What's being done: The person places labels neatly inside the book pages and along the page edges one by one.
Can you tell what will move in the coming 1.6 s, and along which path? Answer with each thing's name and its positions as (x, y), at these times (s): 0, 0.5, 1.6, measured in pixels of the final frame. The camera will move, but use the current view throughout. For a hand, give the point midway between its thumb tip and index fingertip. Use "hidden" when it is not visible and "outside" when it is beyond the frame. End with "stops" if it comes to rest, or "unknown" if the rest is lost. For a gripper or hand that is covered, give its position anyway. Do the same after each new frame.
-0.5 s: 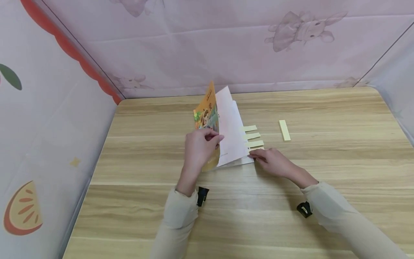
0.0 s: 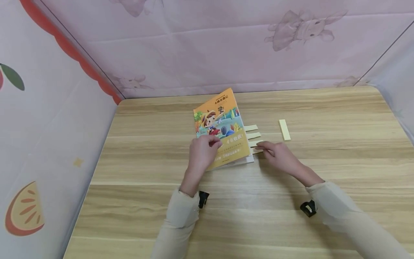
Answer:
left hand: (219, 142) (222, 148) (221, 155)
right hand: (257, 148) (261, 143) (269, 142)

